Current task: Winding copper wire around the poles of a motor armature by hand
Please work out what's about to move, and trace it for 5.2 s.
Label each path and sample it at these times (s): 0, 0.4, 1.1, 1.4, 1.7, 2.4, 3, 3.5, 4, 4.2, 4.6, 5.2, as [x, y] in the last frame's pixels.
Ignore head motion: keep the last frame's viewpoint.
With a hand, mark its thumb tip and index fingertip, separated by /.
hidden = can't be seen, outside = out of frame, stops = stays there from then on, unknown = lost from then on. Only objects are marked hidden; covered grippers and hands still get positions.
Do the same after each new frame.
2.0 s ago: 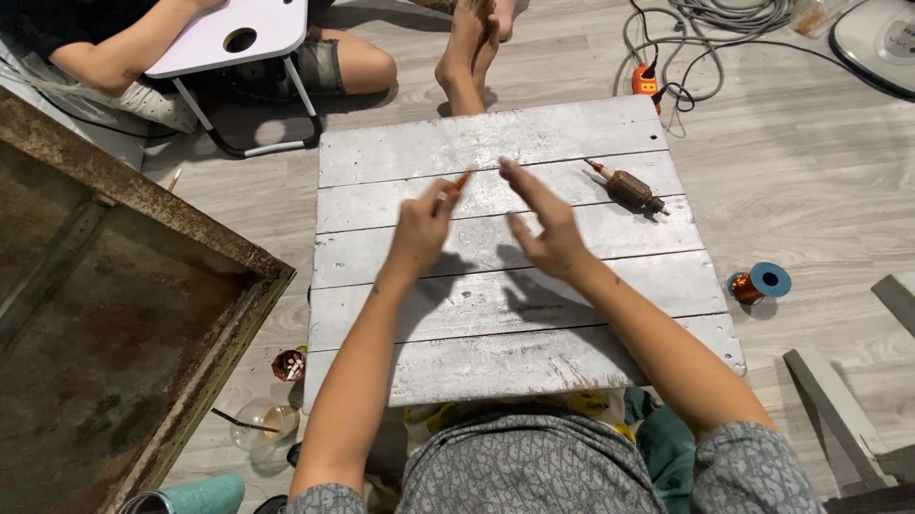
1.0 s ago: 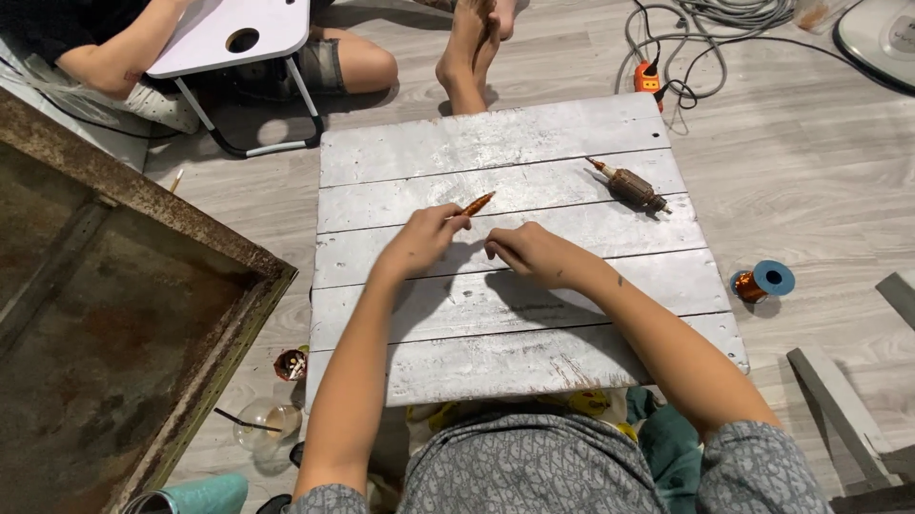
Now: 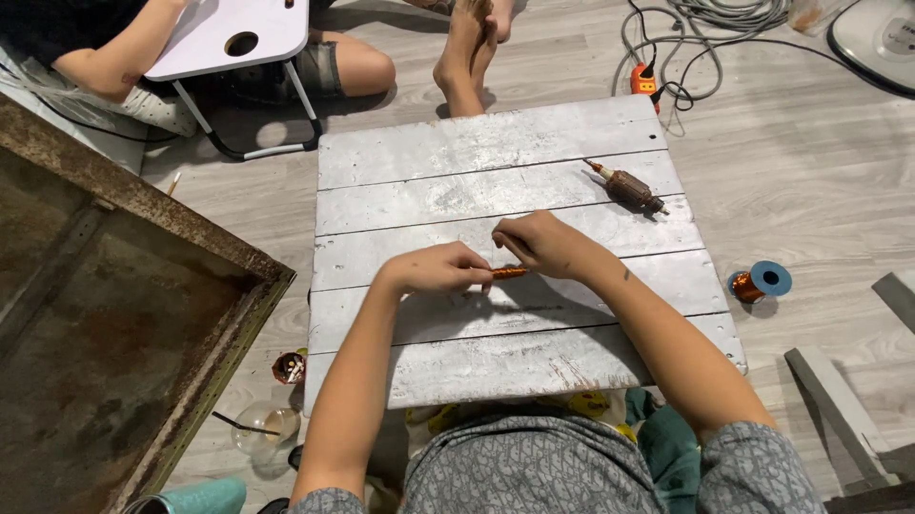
copper wire-wrapped stick: [503, 273] [477, 230] [487, 245] [488, 224] [484, 221] [477, 200] [473, 248] [489, 274] [473, 277] [447, 230] [477, 292] [471, 230]
left hand: [489, 278]/[484, 298] [471, 239]/[469, 259] [476, 248]/[477, 268] [476, 234]/[480, 251] [472, 228]/[473, 249] [475, 216]/[466, 240] [465, 250]/[463, 272] [471, 272]/[452, 299] [446, 274]/[447, 307] [422, 241]/[423, 261] [449, 283]/[440, 318] [442, 240]/[446, 268]
right hand: [501, 233]/[502, 243] [492, 243]/[491, 253] [508, 242]/[485, 236] [510, 234]/[493, 232] [515, 232]/[497, 229] [498, 229]/[492, 231] [485, 232]/[490, 239] [487, 209]/[477, 211] [481, 210]/[461, 204] [465, 205]/[461, 211] [488, 220]/[478, 230] [500, 230]/[494, 243]

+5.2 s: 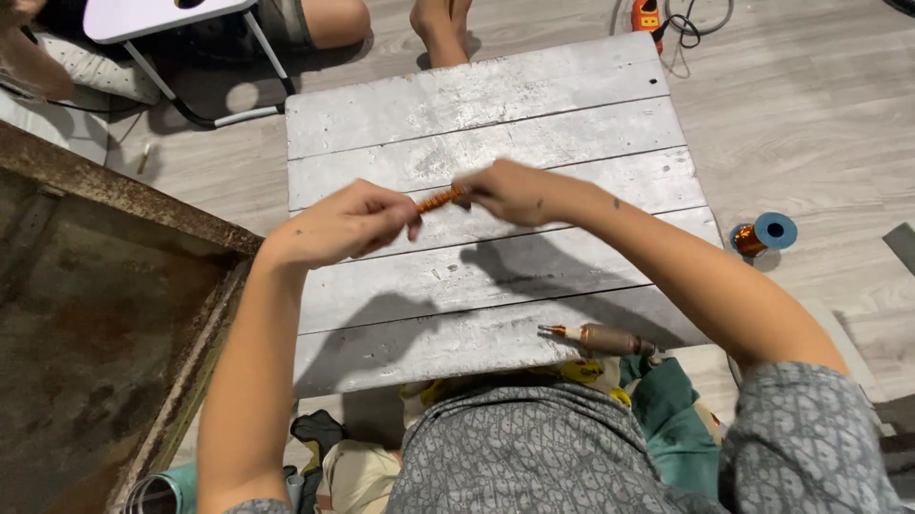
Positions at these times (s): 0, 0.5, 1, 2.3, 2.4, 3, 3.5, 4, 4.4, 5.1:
copper wire-wrapped stick: [435, 201] [422, 156] [406, 126] [411, 163] [424, 178] [453, 169] [486, 234] [456, 182] [494, 254] [483, 231]
motor armature: [608, 340] [608, 340] [589, 382] [513, 107] stops
left hand: [403, 215]/[410, 246] [415, 172]/[414, 208] [402, 148]/[411, 178] [405, 177]/[386, 231] [417, 190]/[392, 240] [448, 178]/[424, 221] [461, 241]/[463, 263] [443, 200]/[444, 224] [474, 258]/[472, 277] [467, 241]/[463, 267]
right hand: [470, 198]/[466, 212] [619, 403]/[631, 407] [596, 394]/[581, 369] [518, 123]/[514, 87] [526, 110]/[506, 62] [488, 192]/[476, 219] [484, 198]/[467, 200] [485, 231]/[471, 225] [491, 209]/[488, 212] [504, 219]/[468, 205]

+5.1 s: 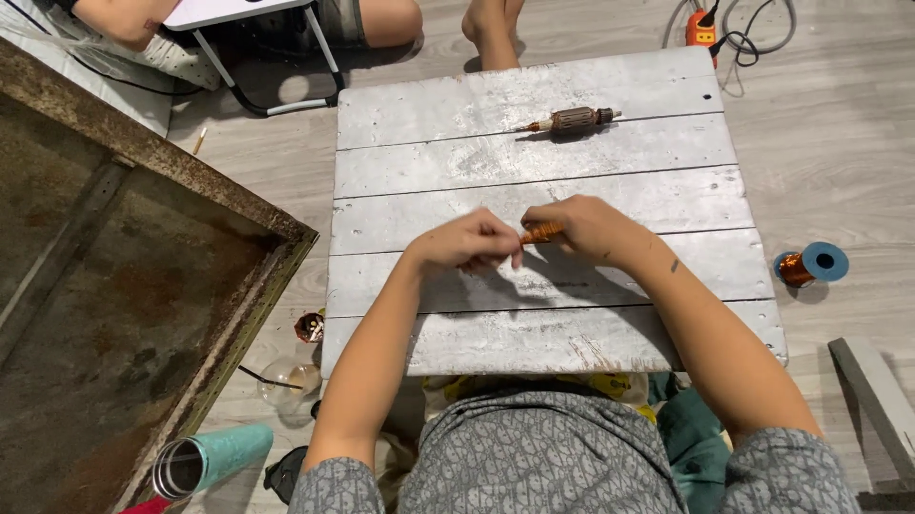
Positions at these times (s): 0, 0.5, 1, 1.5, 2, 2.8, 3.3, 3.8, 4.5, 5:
copper wire-wrapped stick: [536, 236] [507, 188] [532, 250] [514, 202] [518, 206] [399, 111] [373, 110] [408, 113] [378, 97] [451, 124]
left hand: [519, 244]/[513, 269] [493, 204]/[502, 225] [519, 258]/[517, 278] [499, 212]/[495, 241] [506, 222]/[508, 240] [397, 129]/[414, 154] [373, 127]/[393, 148] [408, 134]/[420, 153] [376, 121]/[391, 148] [442, 139]/[452, 171]
right hand: [554, 227]/[520, 210] [543, 232]/[527, 228] [540, 227]/[535, 232] [534, 222]/[537, 230] [533, 236]/[540, 240] [563, 189]/[549, 164] [594, 148]/[599, 127] [598, 137]/[595, 106] [542, 203]/[542, 226] [523, 199]/[538, 109]

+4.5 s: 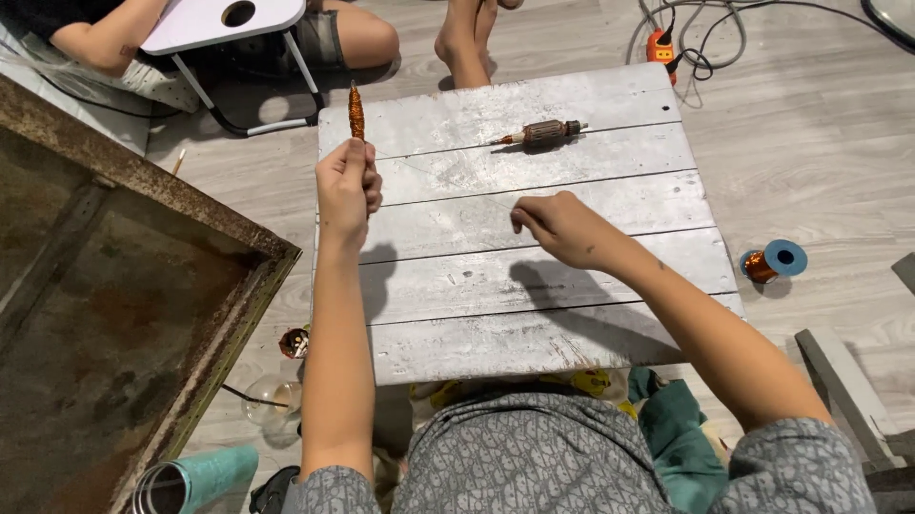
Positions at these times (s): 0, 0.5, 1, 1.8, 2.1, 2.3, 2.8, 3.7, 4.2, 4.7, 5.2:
copper wire-wrapped stick: [356, 116] [427, 139] [506, 229] [527, 247] [492, 237] [493, 200] [512, 239] [526, 271] [474, 196] [469, 180] [509, 247]
left hand: [354, 138]/[370, 163] [419, 154]/[429, 184] [485, 238]/[490, 257] [499, 253]/[503, 276] [489, 239]/[489, 261] [471, 220]/[478, 238] [492, 245]/[484, 268] [504, 274]/[494, 293] [457, 207]/[457, 230] [457, 196]/[465, 210] [493, 253]/[491, 276]
right hand: [517, 212]/[518, 234] [498, 208]/[507, 123] [516, 229]/[496, 221] [519, 215]/[502, 212] [507, 239]/[503, 249] [515, 252]/[506, 259] [528, 238]/[502, 235] [524, 208]/[502, 208] [520, 212]/[505, 218] [513, 234]/[500, 240] [516, 230]/[498, 231]

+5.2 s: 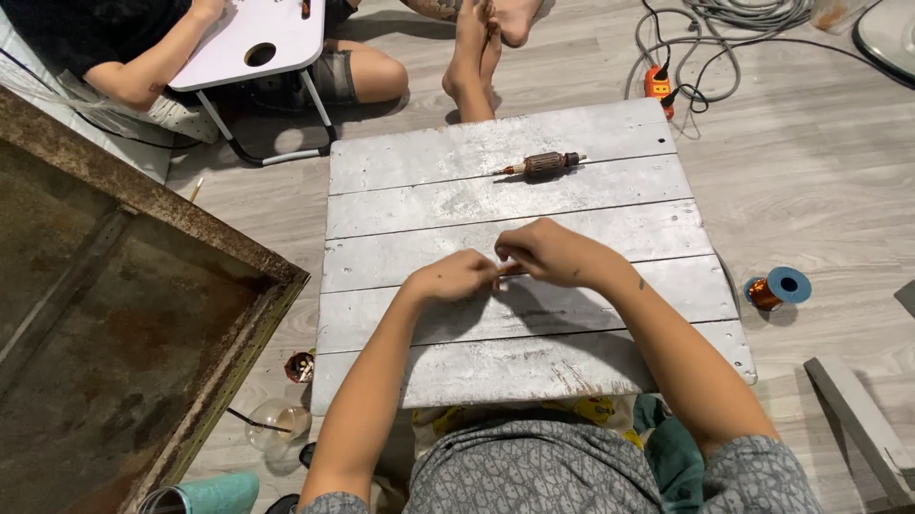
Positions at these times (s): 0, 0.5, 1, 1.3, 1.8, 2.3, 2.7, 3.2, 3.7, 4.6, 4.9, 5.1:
copper wire-wrapped stick: [508, 268] [505, 257] [478, 212] [481, 208] [502, 238] [513, 271] [488, 238] [504, 278] [488, 210] [477, 200] [485, 206] [493, 213]
left hand: [492, 275]/[491, 297] [489, 263]/[482, 287] [465, 230]/[473, 246] [466, 227]/[471, 244] [491, 258]/[495, 274] [491, 280]/[489, 301] [474, 254]/[479, 271] [485, 281]/[476, 304] [478, 226]/[486, 240] [484, 217]/[486, 222] [490, 223]/[493, 228] [497, 229]/[498, 233]
right hand: [514, 252]/[496, 253] [528, 240]/[502, 236] [505, 257]/[494, 261] [510, 250]/[499, 253] [506, 264]/[499, 269] [514, 249]/[506, 254] [506, 267]/[500, 274] [510, 237]/[507, 246] [509, 234]/[509, 237] [518, 221]/[514, 218] stops

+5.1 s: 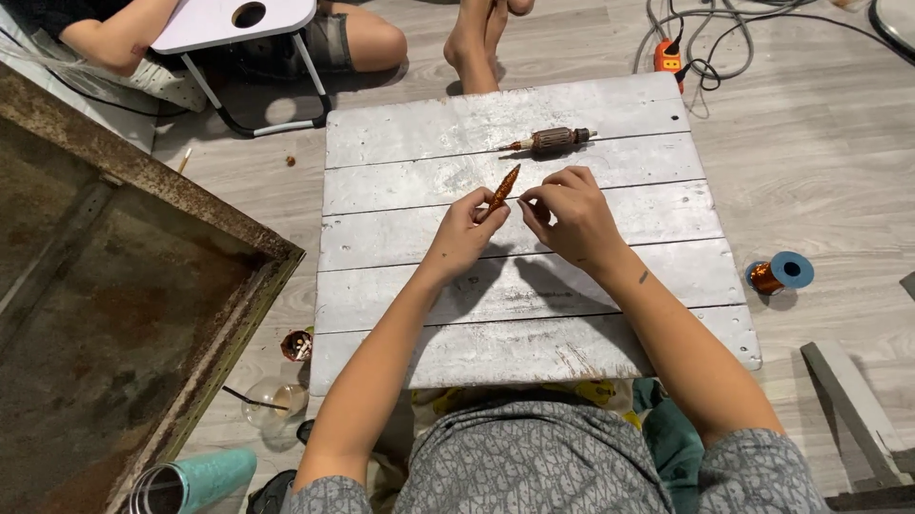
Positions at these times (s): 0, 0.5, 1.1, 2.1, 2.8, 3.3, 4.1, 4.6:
copper wire-wrapped stick: [502, 191] [504, 196] [501, 193] [484, 167] [465, 162] [462, 164] [523, 258] [491, 190]
left hand: [507, 209]/[506, 213] [507, 210]/[508, 215] [508, 211]/[509, 213] [486, 184]/[492, 197] [466, 178]/[475, 191] [462, 181]/[471, 193] [498, 263]/[506, 282] [475, 211]/[484, 228]
right hand: [524, 197]/[522, 196] [513, 210]/[512, 208] [510, 220]/[525, 223] [528, 191]/[535, 195] [543, 177]/[545, 167] [563, 188]/[535, 143] [521, 228]/[510, 233] [512, 228]/[525, 249]

